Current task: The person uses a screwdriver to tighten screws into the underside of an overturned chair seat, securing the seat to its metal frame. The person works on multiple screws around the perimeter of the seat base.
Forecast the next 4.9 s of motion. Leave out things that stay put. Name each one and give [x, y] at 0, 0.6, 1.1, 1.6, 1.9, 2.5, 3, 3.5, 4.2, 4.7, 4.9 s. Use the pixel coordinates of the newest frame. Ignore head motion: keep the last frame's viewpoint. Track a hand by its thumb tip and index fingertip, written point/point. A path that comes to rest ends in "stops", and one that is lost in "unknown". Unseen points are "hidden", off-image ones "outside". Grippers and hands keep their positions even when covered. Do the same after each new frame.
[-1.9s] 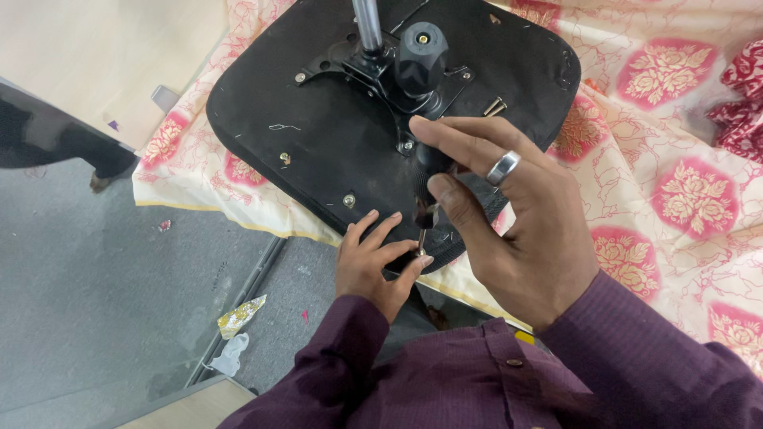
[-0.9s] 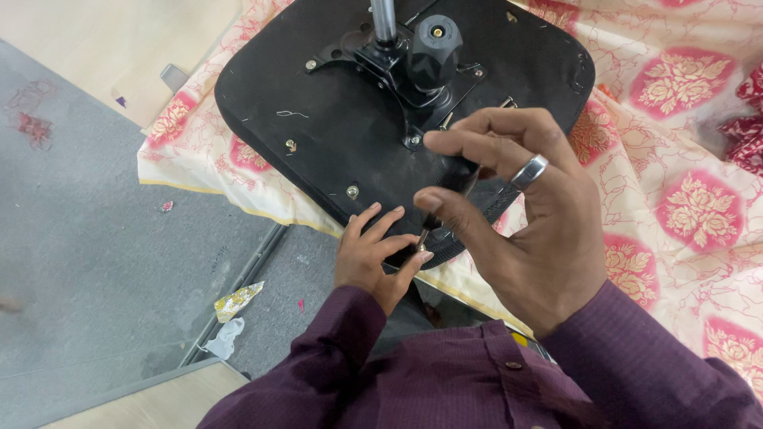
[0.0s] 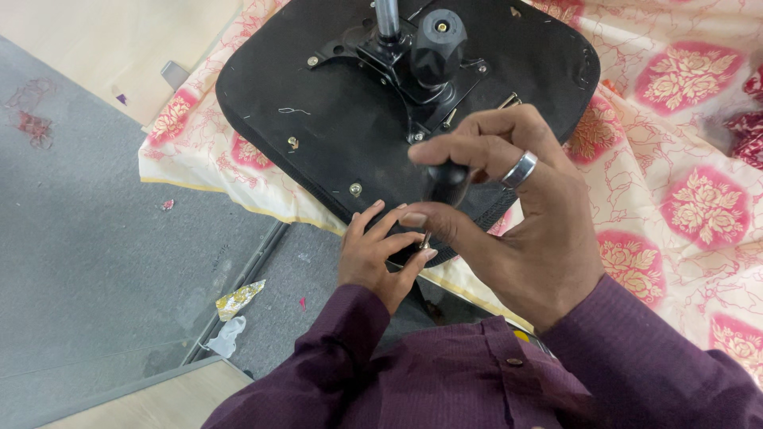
black-handled screwdriver: [441, 198] [446, 192] [439, 189] [438, 191] [441, 182] [447, 181] [446, 180] [443, 183] [442, 190] [449, 185] [448, 182]
right hand: [409, 215]/[421, 153] [417, 200]/[426, 137] [409, 200]/[415, 144] [406, 204]/[412, 152] [448, 175]/[428, 123] [427, 184]/[428, 121] [433, 184]/[436, 130] [448, 189]/[439, 132] [416, 207]/[431, 145] [418, 195]/[430, 130] [438, 178]/[434, 111]

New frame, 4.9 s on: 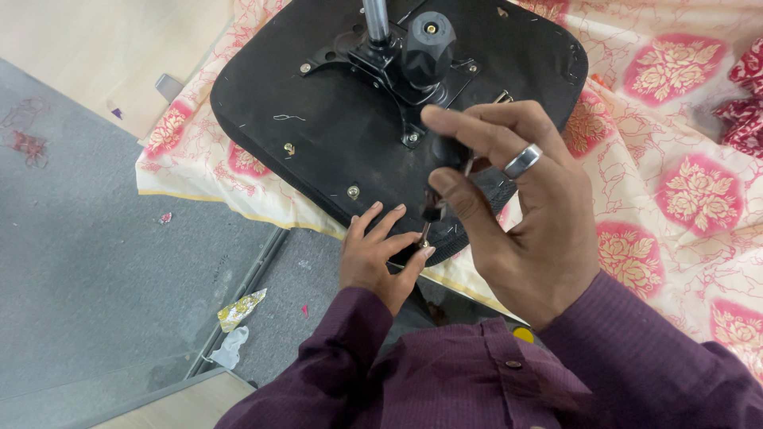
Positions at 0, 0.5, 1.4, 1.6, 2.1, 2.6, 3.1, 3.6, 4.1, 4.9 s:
black-handled screwdriver: [441, 182] [446, 186] [436, 191] [432, 188] [435, 184] [431, 194] [442, 198] [440, 195] [433, 193] [432, 195]
right hand: [432, 179]/[425, 112] [445, 182]/[435, 120] [408, 202]/[412, 141] [422, 188]/[415, 132] [415, 188]/[409, 137] [408, 198]/[405, 151] [420, 195]/[424, 151] [413, 194]/[425, 146] [421, 189]/[412, 136] [402, 205]/[419, 159]

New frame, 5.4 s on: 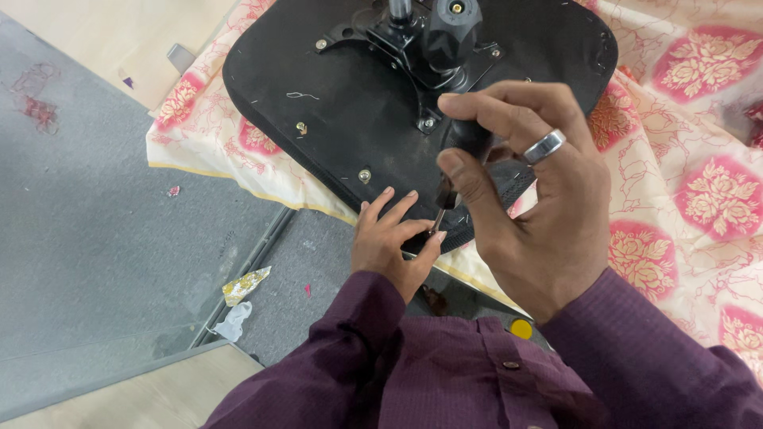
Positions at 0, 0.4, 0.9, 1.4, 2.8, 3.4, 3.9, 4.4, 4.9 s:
right hand: [445, 162]/[451, 110] [451, 163]/[446, 105] [453, 163]/[446, 106] [431, 171]/[427, 115] [432, 157]/[436, 104] [403, 174]/[414, 129] [410, 177]/[426, 123] [423, 165]/[443, 121] [417, 180]/[432, 125]

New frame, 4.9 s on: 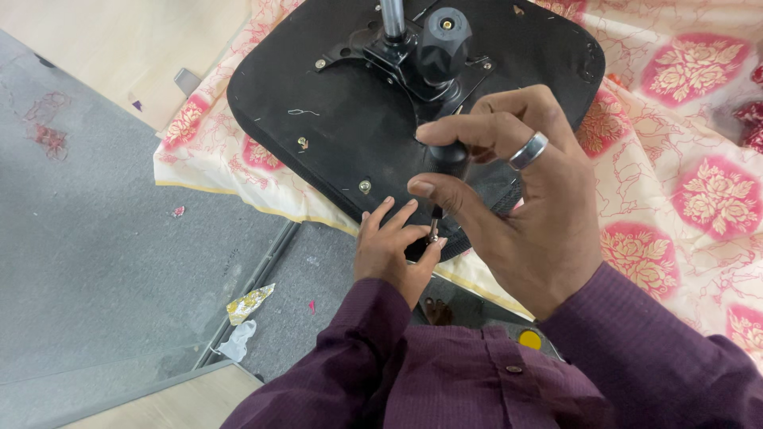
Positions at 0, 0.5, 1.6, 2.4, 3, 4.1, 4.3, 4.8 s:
right hand: [414, 183]/[427, 131] [429, 175]/[430, 124] [410, 172]/[420, 130] [454, 162]/[433, 115] [430, 169]/[428, 123] [415, 182]/[430, 134] [433, 176]/[431, 107] [432, 169]/[431, 89]

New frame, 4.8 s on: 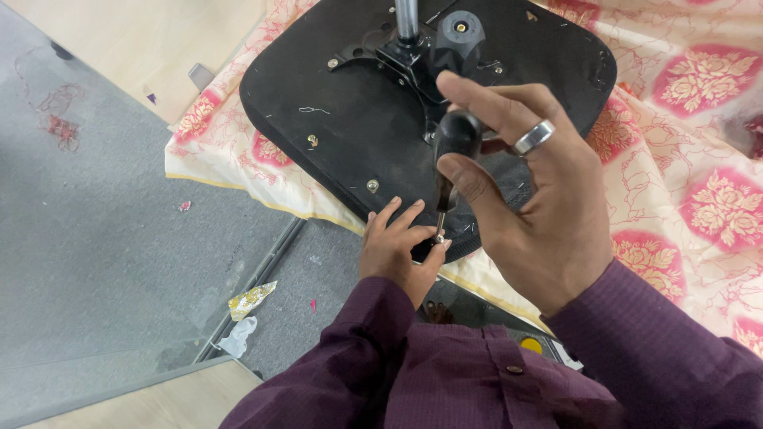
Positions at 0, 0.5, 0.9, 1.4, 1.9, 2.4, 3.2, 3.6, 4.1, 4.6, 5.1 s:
black-handled screwdriver: [452, 167] [451, 171] [455, 173] [459, 170] [455, 171] [459, 171] [463, 166] [464, 163] [461, 165] [461, 161] [470, 150]
right hand: [443, 166]/[445, 86] [436, 164]/[430, 105] [426, 169]/[431, 112] [442, 160]/[439, 107] [440, 157]/[437, 100] [436, 154]/[439, 114] [436, 177]/[445, 126] [465, 153]/[441, 101] [458, 159]/[435, 112] [458, 155]/[442, 99] [483, 138]/[461, 67]

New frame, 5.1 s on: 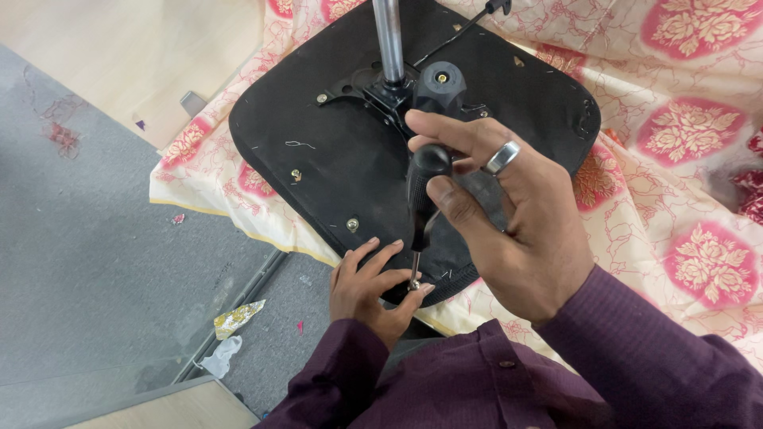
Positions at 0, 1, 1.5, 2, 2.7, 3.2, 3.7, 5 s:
black-handled screwdriver: [423, 203] [414, 221] [421, 222] [426, 218] [421, 218] [418, 218] [423, 216] [416, 215]
right hand: [437, 192]/[415, 127] [417, 211]/[395, 171] [431, 197]/[397, 168] [410, 220]/[421, 151] [406, 218]/[397, 162] [402, 223]/[400, 161] [425, 213]/[398, 157] [410, 212]/[393, 147]

